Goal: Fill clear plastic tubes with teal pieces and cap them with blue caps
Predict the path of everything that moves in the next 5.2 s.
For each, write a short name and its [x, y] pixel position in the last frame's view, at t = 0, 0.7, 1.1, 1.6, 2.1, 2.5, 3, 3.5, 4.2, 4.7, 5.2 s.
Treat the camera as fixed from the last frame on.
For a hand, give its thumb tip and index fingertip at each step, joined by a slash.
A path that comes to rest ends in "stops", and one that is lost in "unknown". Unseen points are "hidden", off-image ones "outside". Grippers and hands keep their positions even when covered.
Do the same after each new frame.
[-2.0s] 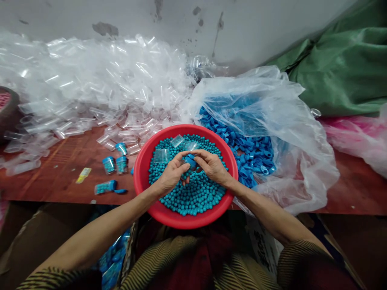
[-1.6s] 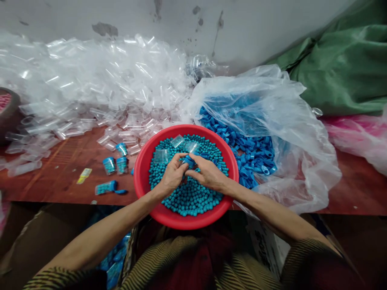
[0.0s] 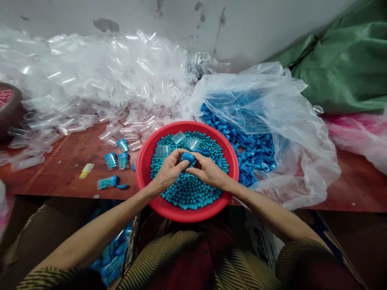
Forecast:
clear plastic tube with teal pieces: [187, 163] [113, 157] [102, 172] stops
blue plastic cap: [188, 158] [120, 155] [111, 171] stops
clear plastic tube with teal pieces: hidden [172, 176] [177, 174] [185, 173] [189, 170] [190, 165] [194, 160] [192, 161] [192, 164] [188, 162] [187, 160]
blue plastic cap: hidden hidden hidden hidden hidden [206, 161] [200, 157] [195, 156] [194, 158] [191, 155] [189, 156]
left hand: [191, 160]/[189, 154] [121, 157]/[119, 149] [173, 178]/[177, 179] [179, 183]/[183, 179] [193, 175]/[195, 168] [197, 170]/[195, 162] [199, 164]/[195, 159] [197, 159]/[193, 156] [196, 163]/[191, 148] [195, 160]/[190, 152] [191, 161]/[189, 148]
right hand: [185, 170]/[183, 153] [191, 171]/[187, 162] [203, 159]/[199, 156] [209, 156]/[204, 152] [210, 165]/[209, 169] [204, 166]/[207, 162] [203, 160]/[199, 158] [198, 160]/[193, 156] [200, 160]/[197, 168] [197, 161]/[189, 157] [188, 165]/[185, 154]

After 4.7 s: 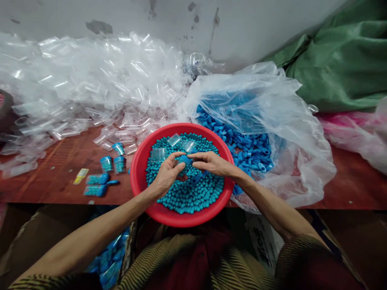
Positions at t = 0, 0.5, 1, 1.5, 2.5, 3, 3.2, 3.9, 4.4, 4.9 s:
clear plastic tube with teal pieces: [184, 166] [182, 165] [183, 170] [150, 166] [94, 188] stops
blue plastic cap: [186, 160] [184, 160] [184, 162] [154, 163] hidden hidden [106, 185] stops
clear plastic tube with teal pieces: [158, 154] [158, 154] [158, 154] [158, 154] [168, 160] [170, 161] [170, 167] [185, 169] stops
left hand: [190, 165]/[186, 156] [186, 165]/[185, 152] [188, 164]/[187, 161] [157, 166]/[158, 160] [158, 167]/[171, 162] [166, 172]/[171, 169] [170, 174]/[172, 173] [194, 172]/[191, 170] [188, 169]/[184, 170] [189, 171]/[184, 168]
right hand: [193, 165]/[185, 161] [183, 169]/[180, 158] [178, 183]/[181, 159] [186, 171]/[182, 153] [208, 164]/[205, 161] [208, 169]/[209, 173] [208, 166]/[208, 169] [201, 164]/[201, 162] [204, 163]/[202, 165] [196, 164]/[196, 162]

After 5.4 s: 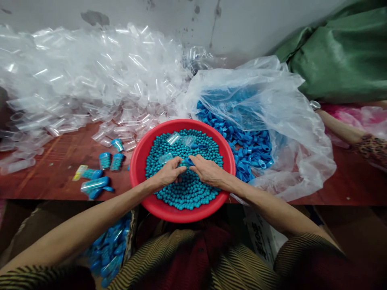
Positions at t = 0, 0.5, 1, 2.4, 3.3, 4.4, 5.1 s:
clear plastic tube with teal pieces: [184, 166] [185, 165] [185, 165] [184, 167] [114, 161] [115, 174] [115, 174]
blue plastic cap: [189, 162] [192, 161] [187, 160] [185, 161] [118, 157] [120, 168] [120, 168]
clear plastic tube with teal pieces: [165, 159] [165, 159] [165, 159] [165, 159] [165, 159] [185, 163] [183, 164]
left hand: [189, 167]/[183, 167] [188, 168]/[188, 160] [190, 165]/[189, 154] [190, 165]/[189, 158] [123, 158]/[121, 150] [197, 163]/[196, 160] [191, 162]/[187, 160]
right hand: [191, 167]/[188, 161] [196, 162]/[191, 161] [191, 161]/[193, 166] [179, 181]/[183, 158] [188, 171]/[185, 166] [204, 151]/[202, 149] [193, 157]/[192, 153]

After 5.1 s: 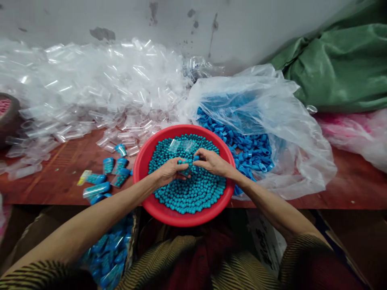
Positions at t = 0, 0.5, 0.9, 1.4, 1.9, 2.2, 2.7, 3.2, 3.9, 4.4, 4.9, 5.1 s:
clear plastic tube with teal pieces: [184, 168] [180, 169] [181, 168] [184, 167] [183, 169] [183, 170] [183, 168] [183, 170] [183, 173] [123, 168] [96, 175] [90, 176]
blue plastic cap: [196, 159] [196, 158] [185, 163] [186, 162] [186, 164] [186, 166] [185, 164] [184, 164] [183, 167] [128, 165] [95, 169] [91, 170]
left hand: [192, 166]/[188, 164] [187, 169]/[184, 166] [188, 166]/[183, 164] [190, 168]/[188, 153] [188, 169]/[188, 156] [189, 170]/[188, 161] [188, 168]/[185, 161] [189, 168]/[188, 157] [187, 168]/[187, 165] [131, 166]/[131, 161] [94, 169]/[95, 166] [90, 169]/[90, 164]
right hand: [193, 161]/[192, 157] [195, 162]/[190, 158] [189, 164]/[190, 168] [192, 164]/[191, 169] [192, 165]/[188, 169] [190, 169]/[189, 174] [192, 163]/[188, 154] [178, 187]/[182, 156] [178, 191]/[179, 155] [183, 182]/[180, 158] [184, 188]/[177, 177] [185, 188]/[178, 180]

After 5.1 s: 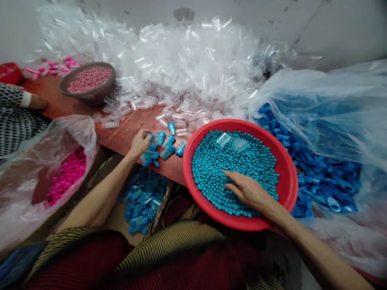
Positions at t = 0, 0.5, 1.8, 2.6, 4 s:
clear plastic tube with teal pieces: [149, 141] [146, 159] [159, 154] [199, 168] [231, 179]
blue plastic cap: [150, 136] hidden [165, 154] [203, 163] [233, 172]
left hand: [150, 136]/[150, 131] [142, 166]/[148, 157] [155, 163]/[155, 160] [197, 162]/[200, 163] [250, 179]/[244, 174]
right hand: [227, 184]/[221, 173] [227, 185]/[221, 176] [228, 182]/[225, 174] [196, 181]/[209, 150] [227, 195]/[236, 168]

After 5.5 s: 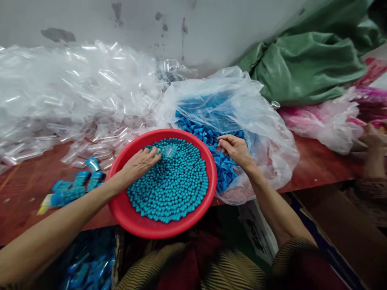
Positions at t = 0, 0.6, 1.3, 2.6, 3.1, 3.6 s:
clear plastic tube with teal pieces: [156, 151] [161, 157] [166, 177] [179, 166] [173, 170] [169, 178]
blue plastic cap: hidden hidden hidden [218, 138] [192, 140] [185, 155]
left hand: [149, 159]/[160, 157] [155, 163]/[159, 162] [162, 185]/[164, 184] [187, 168]/[185, 162] [178, 167]/[177, 164] [175, 176]/[172, 170]
right hand: [220, 142]/[216, 141] [197, 147]/[197, 133] [201, 147]/[200, 143] [214, 141]/[212, 137] [193, 146]/[189, 143] [190, 156]/[184, 151]

